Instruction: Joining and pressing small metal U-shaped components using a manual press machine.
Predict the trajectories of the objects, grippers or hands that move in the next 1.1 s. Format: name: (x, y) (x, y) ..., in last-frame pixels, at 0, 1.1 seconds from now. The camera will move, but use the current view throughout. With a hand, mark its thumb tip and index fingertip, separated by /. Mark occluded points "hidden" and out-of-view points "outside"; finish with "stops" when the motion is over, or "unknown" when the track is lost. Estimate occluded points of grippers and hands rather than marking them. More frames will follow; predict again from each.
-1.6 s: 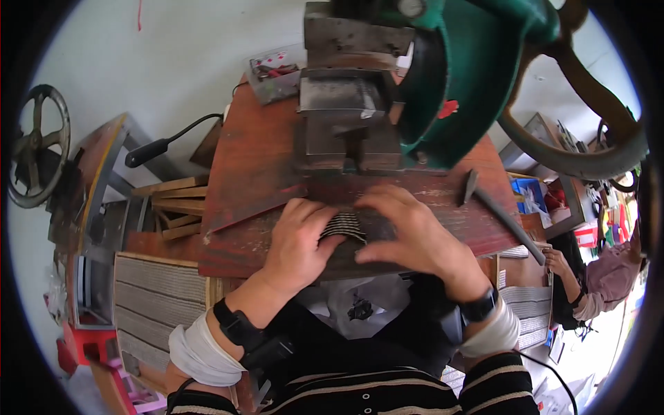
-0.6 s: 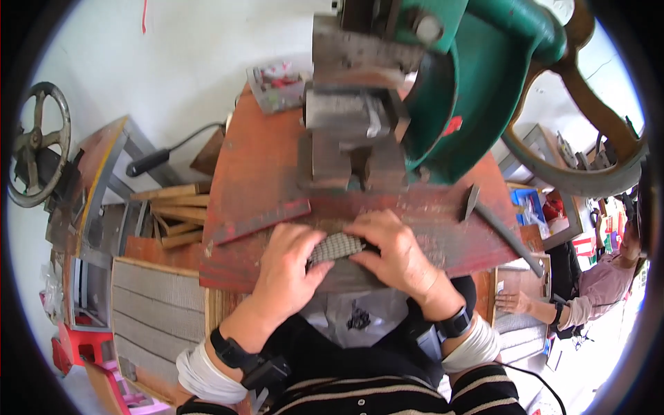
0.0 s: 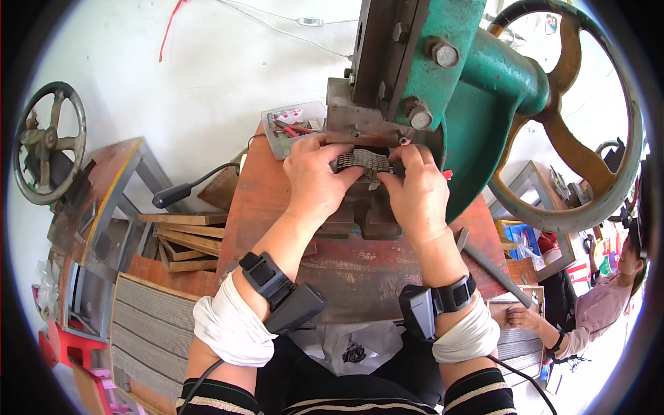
flat red metal bar: (310, 248) (355, 164)
left hand: (354, 169)/(342, 142) (348, 174)/(322, 155)
right hand: (383, 174)/(393, 157) (430, 235)/(434, 221)

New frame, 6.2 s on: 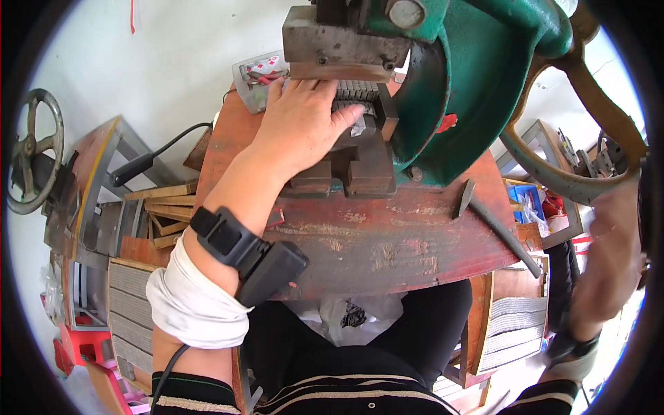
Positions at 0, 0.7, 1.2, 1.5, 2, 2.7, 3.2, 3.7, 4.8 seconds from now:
stack of small metal U-shaped components: (355, 91) (345, 108) (362, 254) (359, 260) (358, 260) (362, 258) (358, 257) (414, 249) (361, 252)
left hand: (347, 117)/(330, 88) (341, 127)/(327, 106) (356, 273)/(352, 243) (355, 279)/(349, 246) (351, 275)/(348, 243) (351, 277)/(352, 248) (350, 275)/(347, 248) (421, 271)/(406, 223) (362, 271)/(351, 241)

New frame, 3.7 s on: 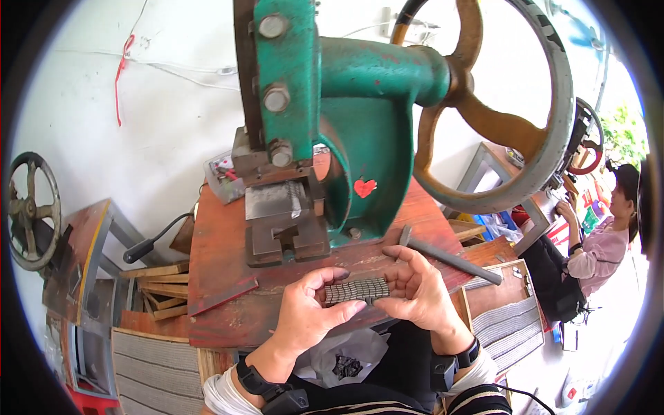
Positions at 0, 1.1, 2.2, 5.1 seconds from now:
stack of small metal U-shaped components: (356, 290) (323, 302) (371, 284) hidden
left hand: (362, 306)/(346, 273) (327, 317)/(312, 295) (329, 370)/(317, 363) outside
right hand: (375, 305)/(383, 249) (342, 309)/(333, 282) (361, 285)/(360, 279) (423, 234)/(421, 224)

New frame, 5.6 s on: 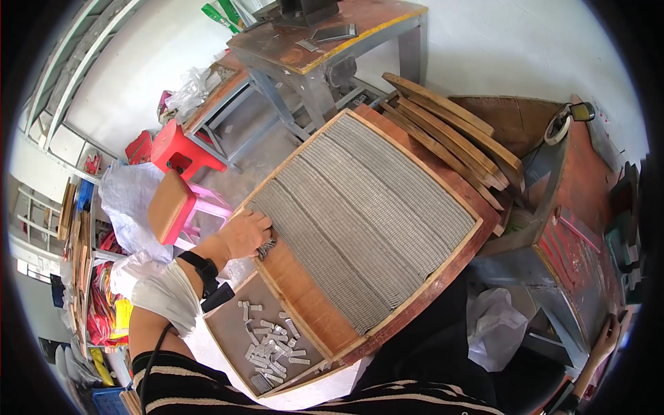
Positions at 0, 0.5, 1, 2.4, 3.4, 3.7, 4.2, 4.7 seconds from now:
stack of small metal U-shaped components: (265, 245) (266, 240) (267, 237) (267, 211) (586, 285) (589, 282) (592, 282) (585, 287)
left hand: (255, 254)/(263, 236) (257, 254)/(261, 232) (257, 252)/(261, 231) (269, 221)/(263, 213) (573, 280)/(587, 252) (265, 253)/(266, 238) (258, 261)/(261, 248) (251, 255)/(252, 249)
right hand: (610, 324)/(614, 316) (611, 325)/(614, 317) (611, 323)/(615, 315) (611, 323)/(615, 316) (587, 306)/(601, 279) (592, 305)/(601, 277) (596, 303)/(605, 277) (581, 301)/(596, 276)

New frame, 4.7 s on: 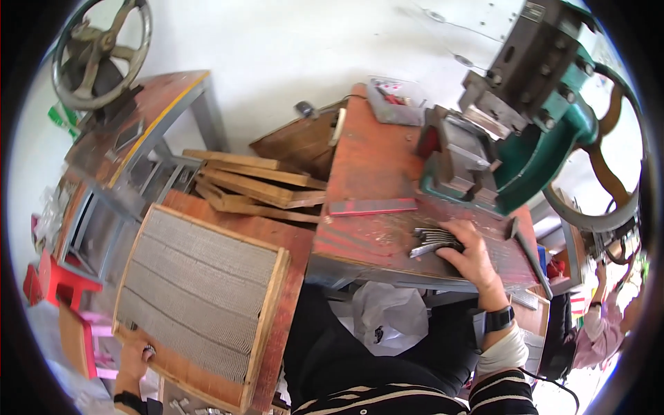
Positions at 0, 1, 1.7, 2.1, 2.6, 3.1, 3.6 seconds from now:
stack of small metal U-shaped components: (436, 241) (440, 241) (438, 243) (440, 244) (432, 246) (473, 150) (472, 139)
left hand: (148, 355)/(146, 350) (437, 258)/(433, 230) (432, 258)/(447, 222) (429, 264)/(443, 219) (421, 259)/(427, 232) (467, 160)/(466, 133) (366, 220)/(362, 185)
right hand: (441, 253)/(442, 225) (438, 259)/(452, 214) (429, 287)/(449, 226) (443, 262)/(448, 219) (439, 261)/(445, 229) (482, 167)/(495, 155) (483, 154)/(488, 153)

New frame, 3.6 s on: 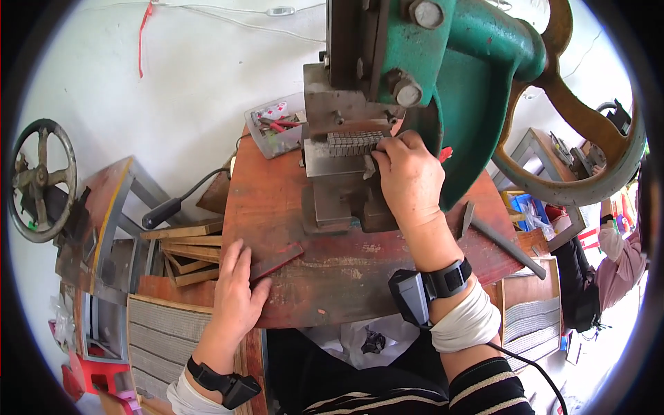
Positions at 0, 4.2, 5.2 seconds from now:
flat red metal bar: (268, 266) (272, 194) (305, 252)
left hand: (265, 278)/(248, 247) (270, 191)/(216, 177) (354, 157)/(337, 136)
right hand: (378, 154)/(384, 150) (616, 182)/(607, 172) (433, 272)/(435, 265)

